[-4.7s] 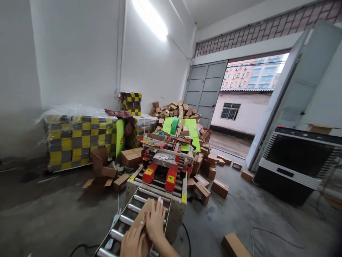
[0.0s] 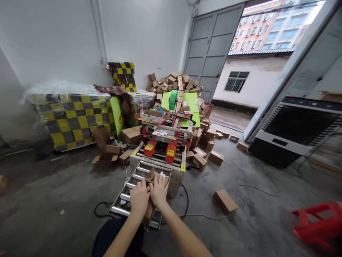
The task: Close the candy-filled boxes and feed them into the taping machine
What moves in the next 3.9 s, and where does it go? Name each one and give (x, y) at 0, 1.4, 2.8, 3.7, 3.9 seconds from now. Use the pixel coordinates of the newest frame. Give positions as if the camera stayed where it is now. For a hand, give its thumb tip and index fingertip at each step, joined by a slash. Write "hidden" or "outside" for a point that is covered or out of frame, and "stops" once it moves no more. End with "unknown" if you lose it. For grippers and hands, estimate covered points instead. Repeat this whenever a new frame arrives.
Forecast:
brown cardboard candy box: (150, 196) (156, 166) hidden hidden hidden
left hand: (147, 190)/(144, 181) (138, 200)/(138, 197) unknown
right hand: (152, 182)/(155, 173) (150, 170)/(154, 160) unknown

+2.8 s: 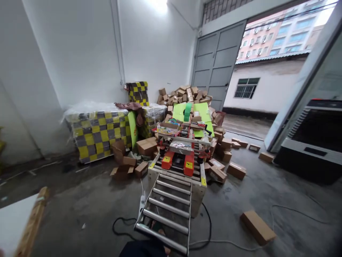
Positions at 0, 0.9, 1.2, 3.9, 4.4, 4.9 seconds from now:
brown cardboard candy box: hidden (177, 209) (178, 211) (183, 185) hidden hidden

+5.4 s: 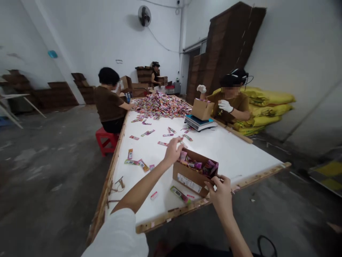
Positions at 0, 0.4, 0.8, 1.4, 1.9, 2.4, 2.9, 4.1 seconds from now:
brown cardboard candy box: (195, 172) (202, 170) outside hidden outside hidden hidden hidden
right hand: (208, 180)/(210, 183) (219, 186)/(221, 192) outside unknown

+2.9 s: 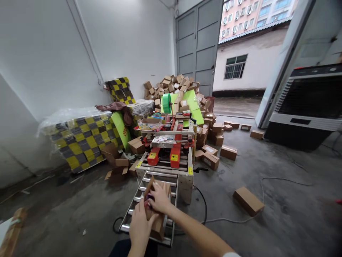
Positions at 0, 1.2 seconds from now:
brown cardboard candy box: (157, 207) (158, 199)
left hand: (152, 211)/(143, 199) (155, 198)/(157, 192)
right hand: (148, 199)/(148, 192) (159, 178)/(158, 173)

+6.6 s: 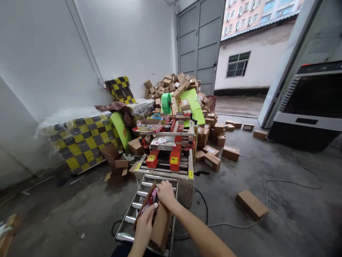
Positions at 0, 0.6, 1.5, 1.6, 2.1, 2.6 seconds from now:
brown cardboard candy box: (155, 218) (160, 210) (157, 211) (157, 211) (161, 211) (162, 214)
left hand: (153, 210)/(158, 205) (160, 221)/(153, 206) unknown
right hand: (157, 189)/(157, 189) (160, 203)/(159, 192) (147, 213)/(150, 200) (147, 211)/(151, 197) (155, 210)/(154, 209) (157, 212)/(162, 195)

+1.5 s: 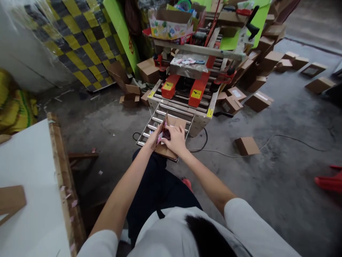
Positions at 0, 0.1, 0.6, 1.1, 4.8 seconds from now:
brown cardboard candy box: (11, 203) (11, 203) (11, 203) (11, 203) (156, 132)
right hand: (160, 136)/(164, 127) (161, 134)/(165, 125) (167, 135)/(166, 134) (170, 137)/(177, 125) (177, 108)/(173, 108)

